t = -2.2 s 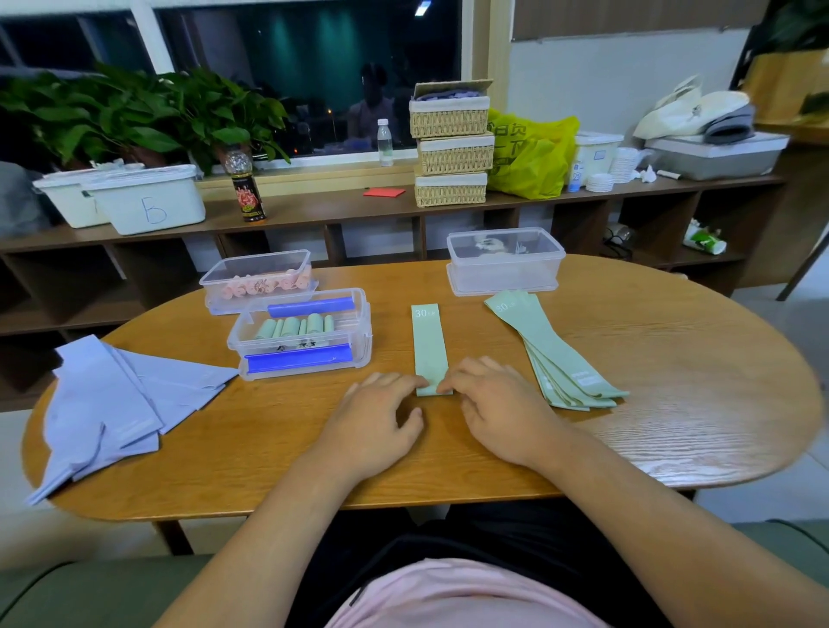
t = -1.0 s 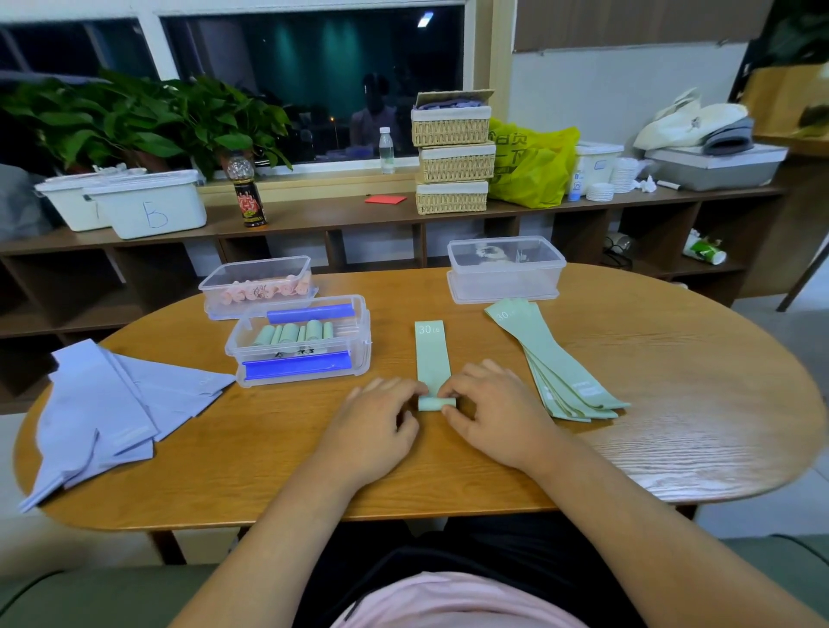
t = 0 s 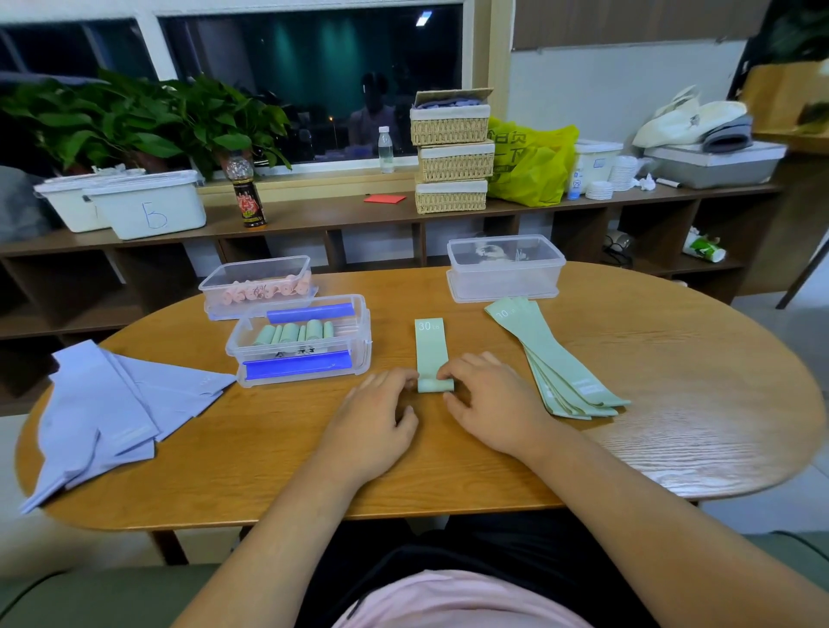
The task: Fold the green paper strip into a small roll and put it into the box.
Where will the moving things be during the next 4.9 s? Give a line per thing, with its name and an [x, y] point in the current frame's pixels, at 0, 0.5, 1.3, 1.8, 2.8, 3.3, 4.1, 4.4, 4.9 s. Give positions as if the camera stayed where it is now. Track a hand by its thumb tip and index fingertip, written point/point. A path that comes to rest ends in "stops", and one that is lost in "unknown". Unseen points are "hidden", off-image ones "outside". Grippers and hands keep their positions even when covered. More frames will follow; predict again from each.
green paper strip: [433, 356] [437, 369] [436, 364] [436, 365] [436, 367] [436, 362] [432, 352] [429, 350] [430, 339]
left hand: [412, 405]/[420, 371] [408, 409]/[426, 392] [413, 406]/[426, 369] [412, 403]/[419, 367] [416, 407]/[424, 373] [417, 400]/[429, 365] [414, 384]/[414, 348] [413, 384]/[414, 347] [412, 376]/[408, 336]
right hand: [445, 391]/[437, 376] [447, 400]/[442, 393] [463, 393]/[443, 379] [447, 390]/[440, 376] [457, 395]/[443, 376] [455, 389]/[444, 355] [441, 368]/[431, 343] [433, 360]/[430, 336] [430, 335]/[434, 325]

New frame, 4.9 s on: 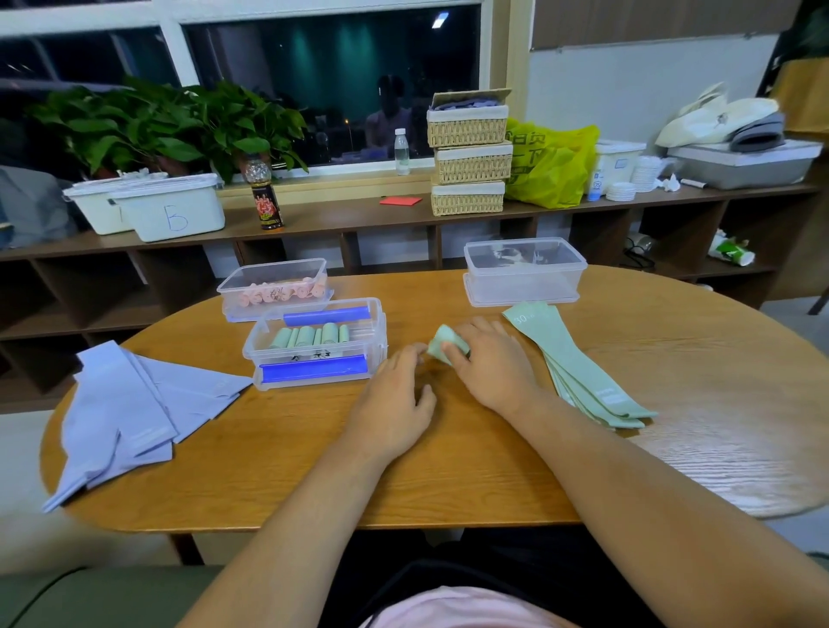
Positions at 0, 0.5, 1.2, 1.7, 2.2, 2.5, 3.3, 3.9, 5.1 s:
green paper strip: [447, 344] [454, 359] [443, 380] [449, 379] [452, 375] [446, 370] [348, 306] [346, 331] [358, 329]
left hand: [429, 382]/[425, 342] [457, 389]/[436, 329] [462, 398]/[446, 354] [453, 396]/[446, 352] [455, 396]/[443, 356] [438, 393]/[433, 338] [295, 358]/[294, 342] [298, 361]/[294, 341] [356, 377]/[358, 361]
right hand: [447, 341]/[452, 331] [466, 351]/[442, 351] [444, 367]/[422, 375] [434, 386]/[440, 369] [448, 375]/[441, 363] [441, 372]/[440, 355] [344, 306]/[352, 301] [346, 314]/[347, 313] [411, 328]/[413, 335]

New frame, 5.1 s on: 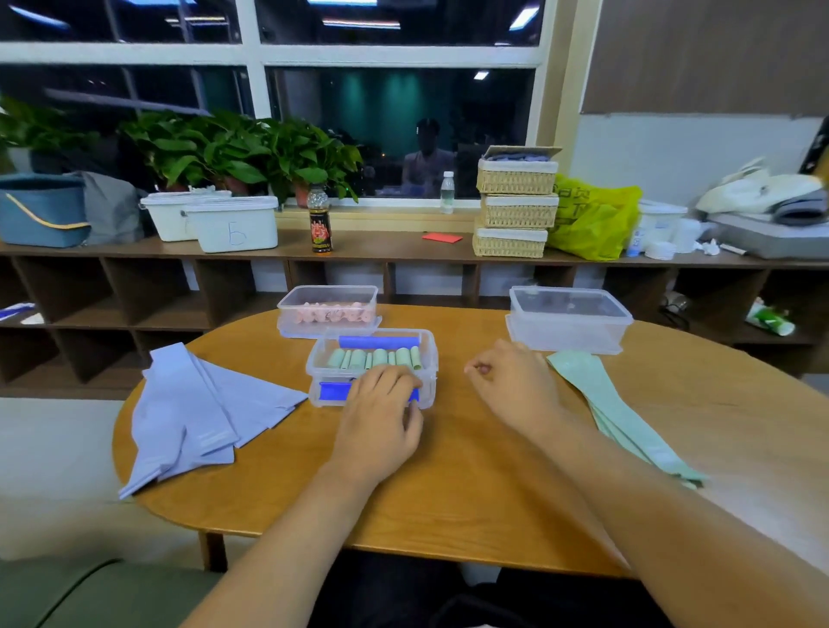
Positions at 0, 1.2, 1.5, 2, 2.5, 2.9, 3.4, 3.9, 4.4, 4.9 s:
green paper strip: [619, 412] [592, 401] [599, 400] [536, 386] [533, 386] [518, 378] [518, 401] stops
left hand: [414, 405]/[416, 389] [496, 418]/[494, 405] [494, 415]/[493, 403] [484, 409]/[482, 393] [488, 411]/[486, 397] [485, 414]/[486, 400] [491, 457]/[500, 434] [496, 451]/[506, 442] [502, 457]/[506, 439] [506, 464]/[508, 445]
right hand: [468, 364]/[467, 371] [561, 366]/[549, 347] [544, 362]/[535, 365] [515, 337]/[499, 325] [585, 430]/[555, 420] [551, 412]/[543, 409] [520, 462]/[512, 434] [529, 451]/[520, 441] [526, 463]/[522, 447] [521, 462]/[510, 440]

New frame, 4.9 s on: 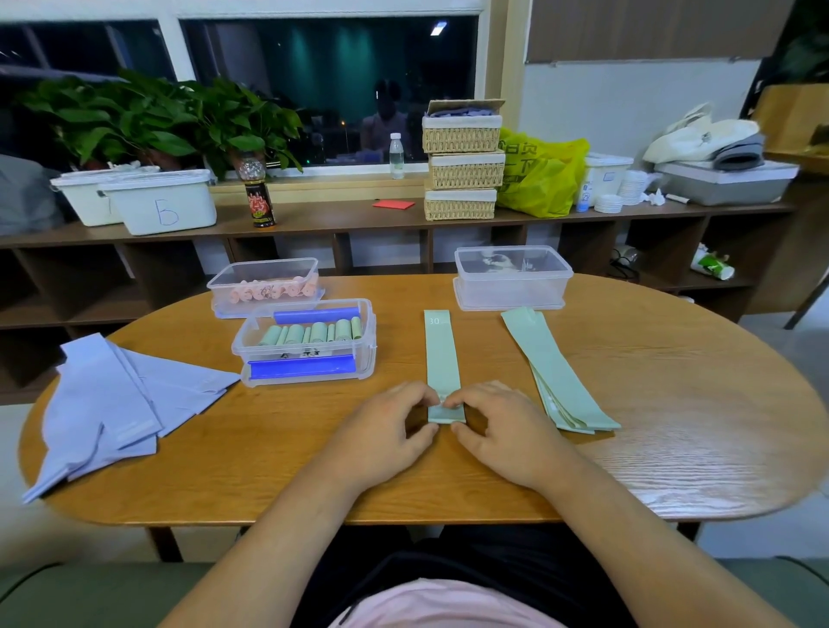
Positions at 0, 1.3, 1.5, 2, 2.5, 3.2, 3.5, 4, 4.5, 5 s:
green paper strip: [442, 366] [441, 363] [443, 366] [443, 367] [443, 365] [442, 361] [442, 358] [442, 352] [441, 348] [440, 346]
left hand: [438, 425]/[439, 406] [435, 412]/[442, 403] [435, 421]/[442, 412] [434, 422]/[441, 415] [436, 414]/[441, 406] [434, 410]/[438, 379] [427, 408]/[428, 372] [430, 401]/[428, 361] [432, 394]/[437, 366] [423, 394]/[423, 362]
right hand: [452, 421]/[443, 401] [458, 413]/[451, 406] [456, 422]/[450, 415] [457, 421]/[450, 419] [459, 413]/[448, 404] [473, 421]/[445, 401] [470, 413]/[443, 390] [455, 394]/[439, 374] [463, 393]/[447, 381] [449, 379]/[443, 369]

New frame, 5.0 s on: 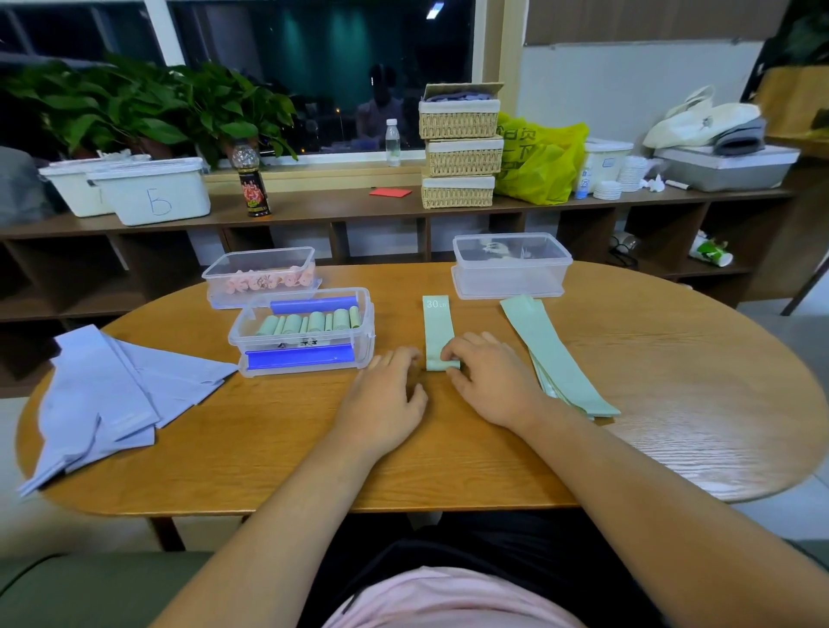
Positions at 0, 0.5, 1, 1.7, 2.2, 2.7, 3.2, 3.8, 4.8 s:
green paper strip: [439, 334] [447, 355] [448, 351] [446, 344] [446, 340] [451, 358] [452, 362] [452, 358] [447, 347]
left hand: [422, 382]/[421, 350] [421, 395]/[439, 383] [432, 397]/[446, 373] [439, 391]/[448, 359] [434, 381]/[429, 337] [425, 389]/[436, 354] [429, 392]/[448, 367] [431, 389]/[444, 362] [424, 380]/[428, 338]
right hand: [448, 367]/[441, 358] [458, 393]/[454, 389] [485, 384]/[461, 382] [475, 384]/[456, 352] [458, 376]/[448, 348] [466, 389]/[460, 375] [464, 394]/[459, 382] [471, 388]/[458, 374] [459, 376]/[447, 345]

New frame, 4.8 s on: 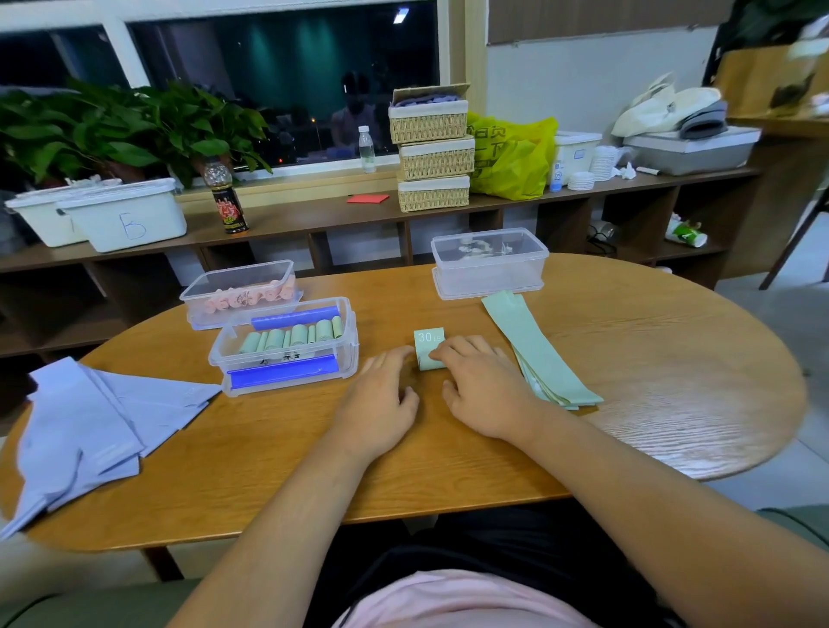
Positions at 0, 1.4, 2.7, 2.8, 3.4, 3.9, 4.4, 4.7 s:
green paper strip: [430, 350] [423, 333] [430, 356] [431, 355] [432, 355] [429, 352] [368, 322] [275, 306]
left hand: [410, 385]/[410, 343] [402, 366]/[396, 327] [434, 379]/[421, 334] [437, 379]/[422, 332] [426, 376]/[421, 338] [421, 373]/[420, 325] [278, 362]/[270, 332] [207, 391]/[222, 351]
right hand: [444, 377]/[430, 347] [429, 328]/[428, 313] [411, 370]/[413, 356] [416, 365]/[415, 351] [424, 358]/[423, 343] [430, 351]/[425, 344] [366, 319]/[369, 310] [265, 304]/[280, 291]

